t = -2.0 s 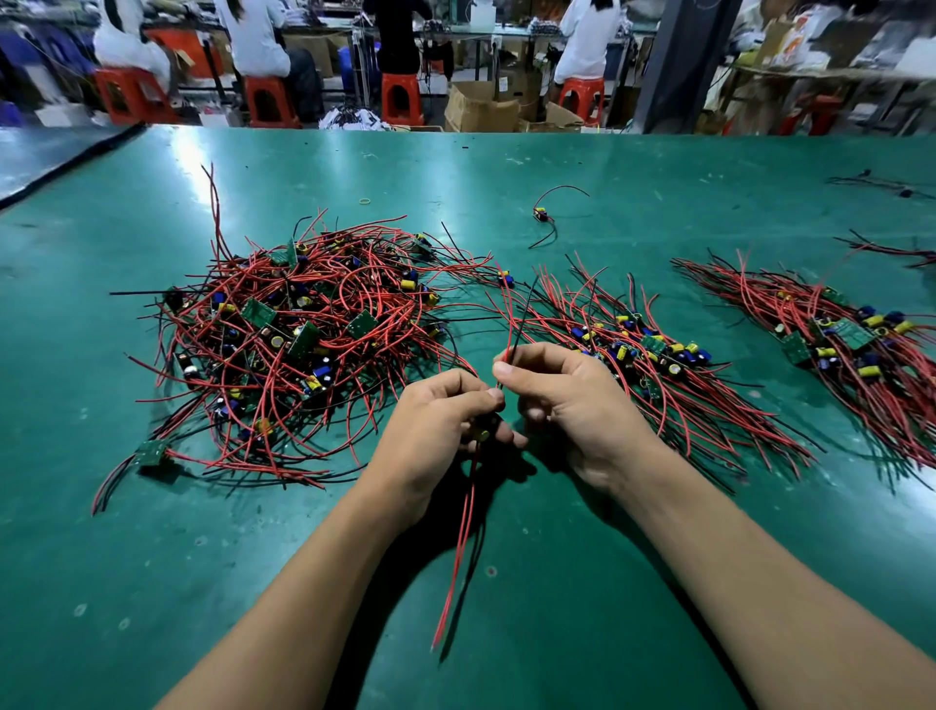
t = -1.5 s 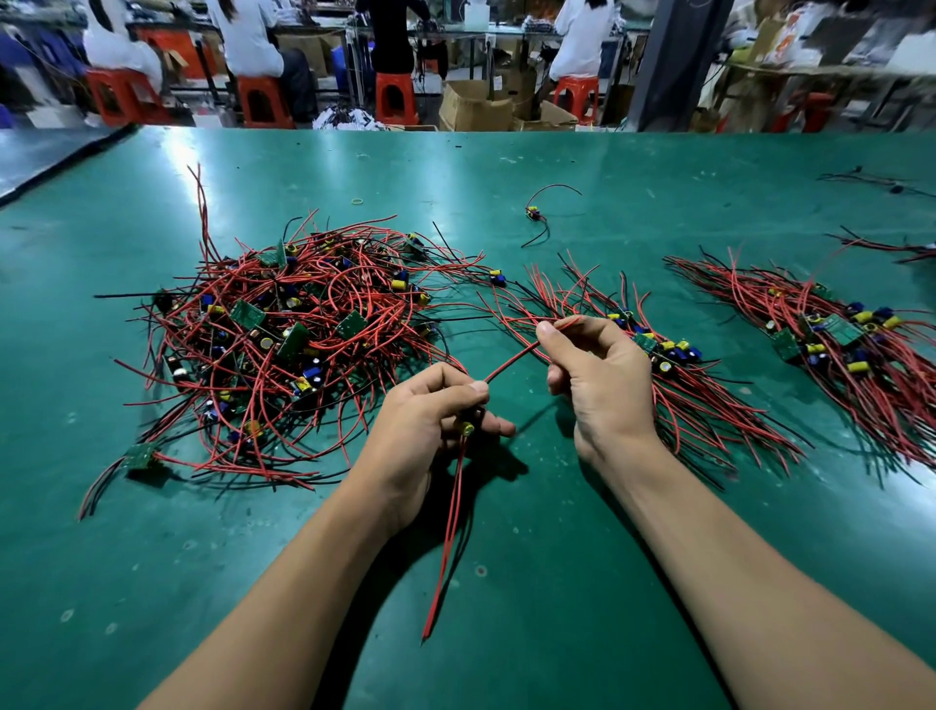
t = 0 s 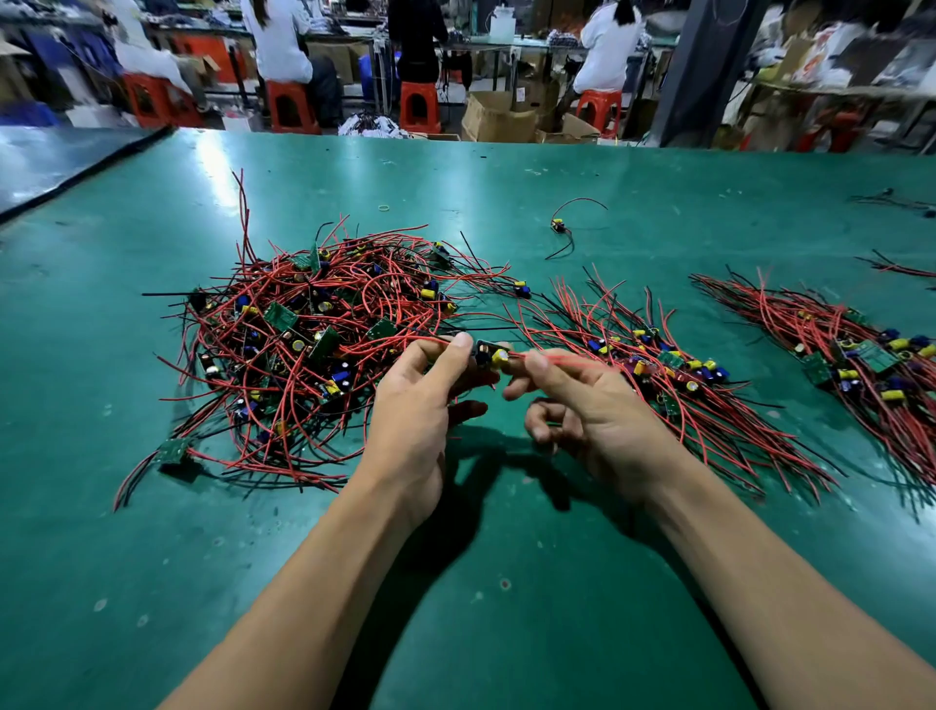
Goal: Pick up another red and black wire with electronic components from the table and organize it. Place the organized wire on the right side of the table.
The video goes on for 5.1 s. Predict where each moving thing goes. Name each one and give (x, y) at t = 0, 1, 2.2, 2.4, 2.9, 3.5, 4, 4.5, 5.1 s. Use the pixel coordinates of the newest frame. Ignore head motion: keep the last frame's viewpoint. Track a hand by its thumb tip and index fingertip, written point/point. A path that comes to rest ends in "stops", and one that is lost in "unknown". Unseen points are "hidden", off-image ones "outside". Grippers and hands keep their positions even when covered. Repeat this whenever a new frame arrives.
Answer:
small circuit board with red and black wires: (490, 356) (534, 427) (519, 441) (523, 451) (517, 452) (514, 399) (584, 362) (594, 361) hidden
small circuit board with red and black wires: hidden hidden hidden hidden hidden hidden hidden (437, 397) (457, 364)
left hand: (472, 337)/(466, 355) (539, 416)/(545, 419) (532, 424)/(534, 427) (540, 435)/(542, 441) (539, 433)/(536, 441) (451, 338)/(519, 376) (480, 349)/(519, 367) (458, 398)/(458, 367) (544, 421)/(547, 407)
right hand: (514, 361)/(502, 372) (518, 379)/(539, 404) (541, 360)/(560, 374) (583, 342)/(594, 347) (612, 327)/(614, 346) (590, 319)/(570, 342) (566, 361)/(567, 344) (534, 402)/(534, 395) (531, 420)/(527, 349)

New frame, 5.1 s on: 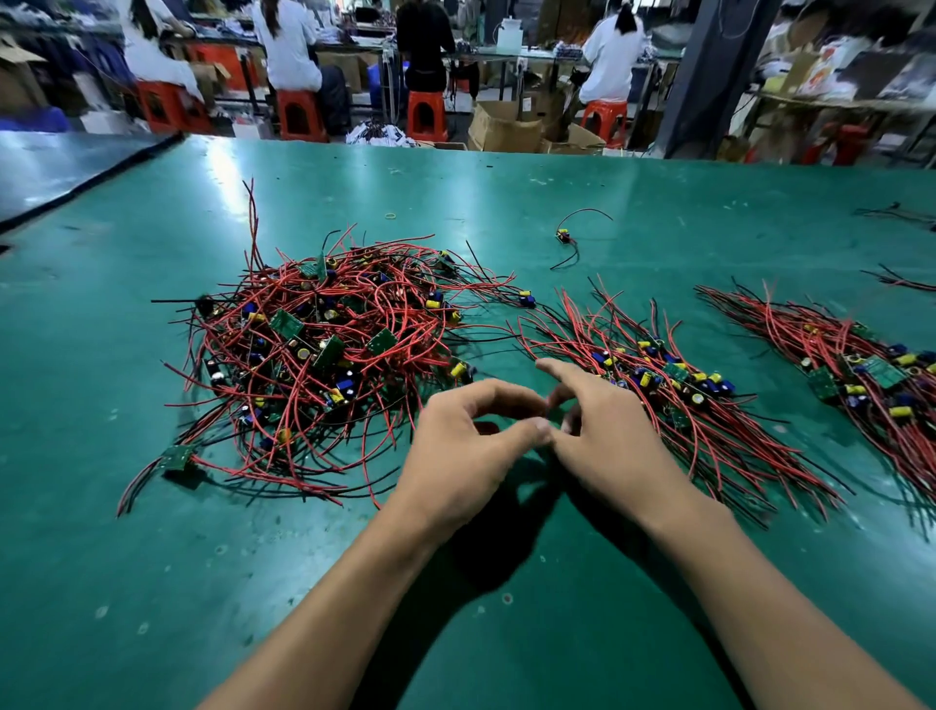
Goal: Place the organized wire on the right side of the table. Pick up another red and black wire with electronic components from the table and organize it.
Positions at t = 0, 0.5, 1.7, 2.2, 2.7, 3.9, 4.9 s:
small circuit board with red and black wires: (462, 375) (566, 343) (503, 408) (509, 418) (507, 410) (525, 439) (528, 438)
left hand: (548, 433)/(552, 420) (549, 435)/(553, 423) (521, 398)/(531, 386) (527, 403)/(538, 385) (527, 417)/(523, 397) (519, 413)/(527, 420) (531, 421)/(550, 427)
right hand: (535, 431)/(532, 359) (574, 341)/(546, 358) (532, 395)/(522, 381) (521, 384)/(519, 381) (518, 403)/(504, 386) (516, 389)/(518, 424) (525, 385)/(507, 406)

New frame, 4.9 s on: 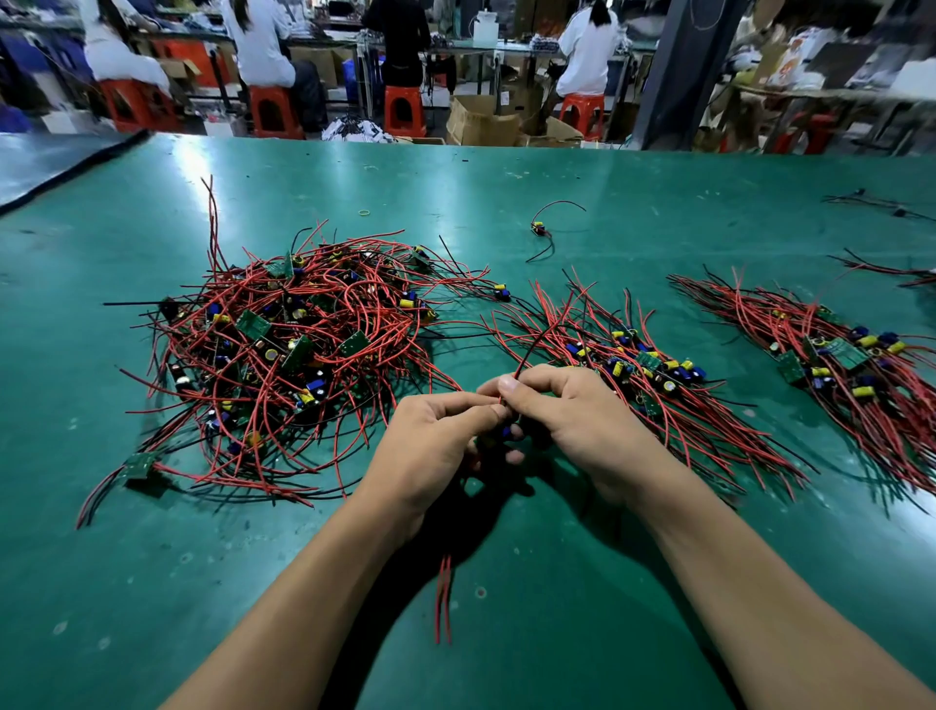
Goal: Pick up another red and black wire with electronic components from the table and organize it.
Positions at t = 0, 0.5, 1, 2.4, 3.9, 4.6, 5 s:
small circuit board with red and black wires: (500, 432) (497, 443) (495, 459) (490, 460) (487, 441) (472, 390) (467, 361)
left hand: (503, 415)/(521, 419) (507, 424)/(522, 432) (504, 431)/(522, 431) (507, 430)/(514, 443) (487, 389)/(506, 412) (471, 387)/(470, 366) (462, 365)/(460, 340)
right hand: (496, 379)/(478, 401) (524, 358)/(499, 370) (526, 350)/(495, 365) (554, 331)/(531, 342) (585, 311)/(571, 342) (482, 444)/(484, 400) (498, 371)/(483, 371)

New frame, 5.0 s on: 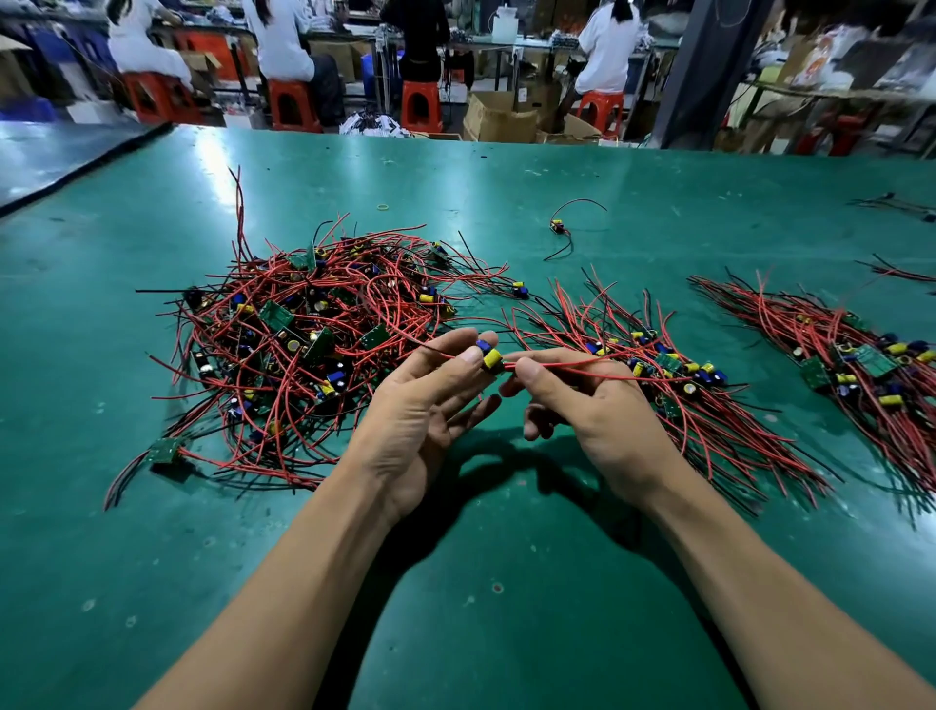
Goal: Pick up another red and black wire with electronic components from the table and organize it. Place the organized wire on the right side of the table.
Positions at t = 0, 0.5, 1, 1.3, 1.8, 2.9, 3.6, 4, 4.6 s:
small circuit board with red and black wires: (488, 356) (522, 400) (542, 433) (531, 435) (515, 440) (523, 412) (615, 356) (606, 373) hidden
left hand: (483, 360)/(481, 335) (514, 378)/(520, 391) (542, 424)/(552, 421) (526, 424)/(542, 421) (530, 425)/(536, 427) (489, 355)/(525, 395) (507, 391)/(521, 402) (456, 366)/(441, 343) (438, 365)/(419, 333)
right hand: (520, 367)/(504, 366) (529, 376)/(545, 389) (512, 405)/(514, 391) (513, 395)/(521, 384) (549, 347)/(580, 362) (629, 314)/(612, 333) (588, 344)/(600, 323) (508, 406)/(506, 398) (532, 396)/(534, 396)

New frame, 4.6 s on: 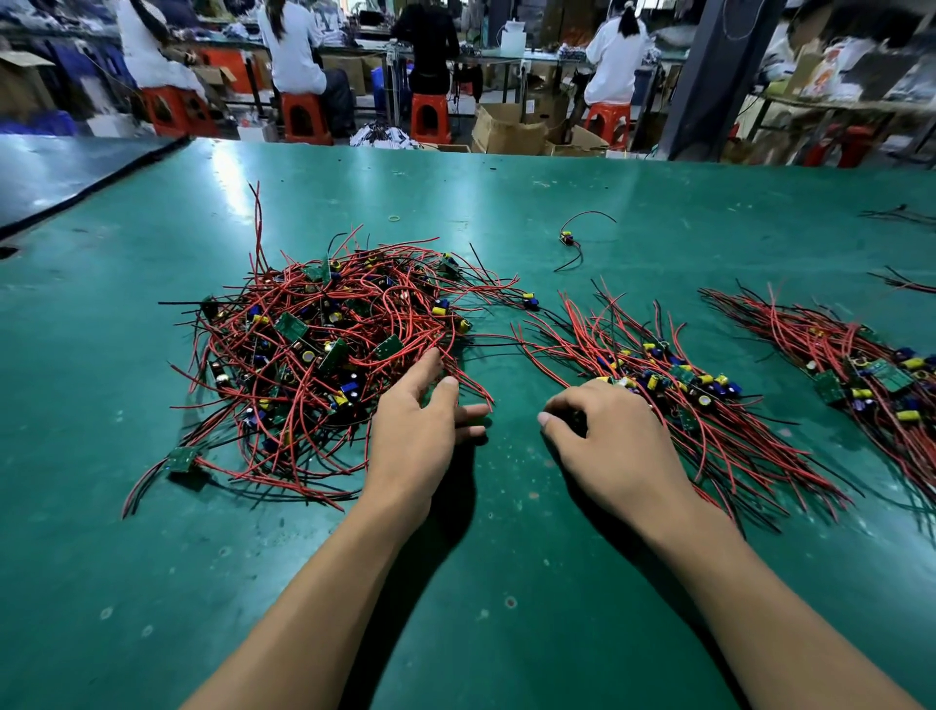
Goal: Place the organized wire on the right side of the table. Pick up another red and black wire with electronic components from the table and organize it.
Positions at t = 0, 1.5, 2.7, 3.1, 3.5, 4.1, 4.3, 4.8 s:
small circuit board with red and black wires: (433, 392) (560, 378) (523, 401) (536, 418) (531, 435) (518, 450) (514, 452) (507, 461)
left hand: (451, 378)/(432, 346) (444, 358)/(486, 374) (533, 407)/(537, 424) (545, 448)/(548, 430) (539, 418)/(544, 419) (530, 420)/(545, 433) (529, 420)/(549, 434) (530, 429)/(542, 451)
right hand: (544, 409)/(545, 409) (573, 351)/(566, 369) (530, 400)/(516, 390) (542, 381)/(534, 392) (537, 393)/(552, 405) (531, 403)/(514, 403) (526, 405)/(522, 407) (552, 371)/(564, 374)

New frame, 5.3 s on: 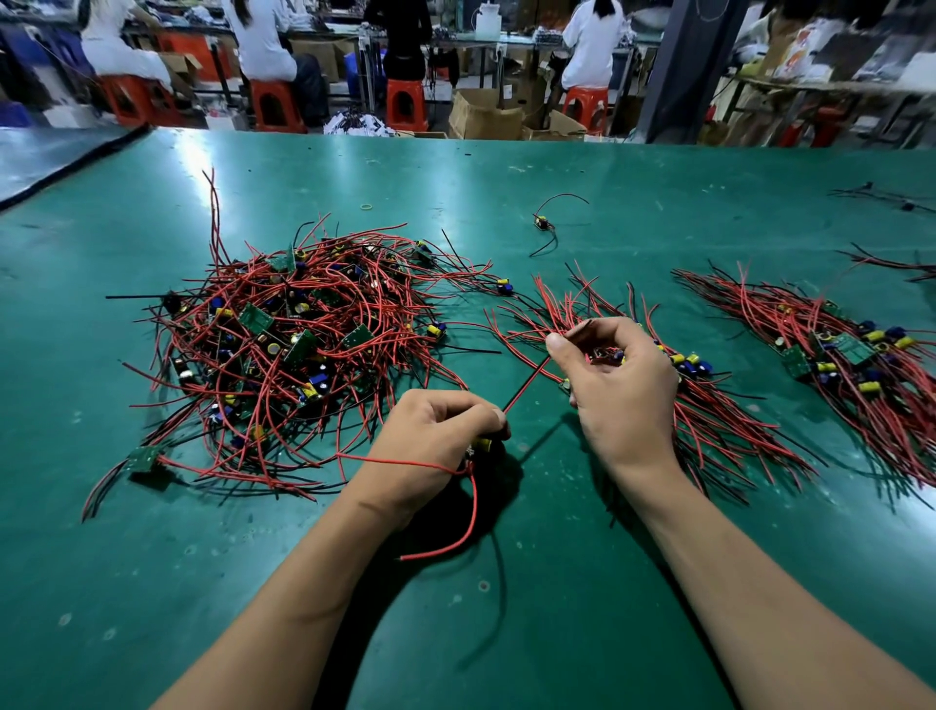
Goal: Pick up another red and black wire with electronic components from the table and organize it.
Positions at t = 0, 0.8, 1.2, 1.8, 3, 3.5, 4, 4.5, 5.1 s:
small circuit board with red and black wires: (481, 445) (478, 442) (465, 434) (487, 453) (465, 381) (494, 365) (522, 419) (502, 432) (510, 434)
left hand: (502, 416)/(510, 438) (494, 410)/(507, 430) (485, 397)/(494, 421) (504, 412)/(512, 437) (456, 345)/(466, 355) (491, 381)/(484, 348) (510, 400)/(510, 403) (493, 418)/(513, 417) (514, 409)/(529, 414)
right hand: (555, 331)/(572, 343) (512, 355)/(504, 366) (491, 382)/(480, 382) (575, 317)/(567, 330) (476, 414)/(487, 387) (505, 347)/(505, 374) (496, 385)/(510, 400) (508, 369)/(509, 395) (513, 347)/(495, 389)

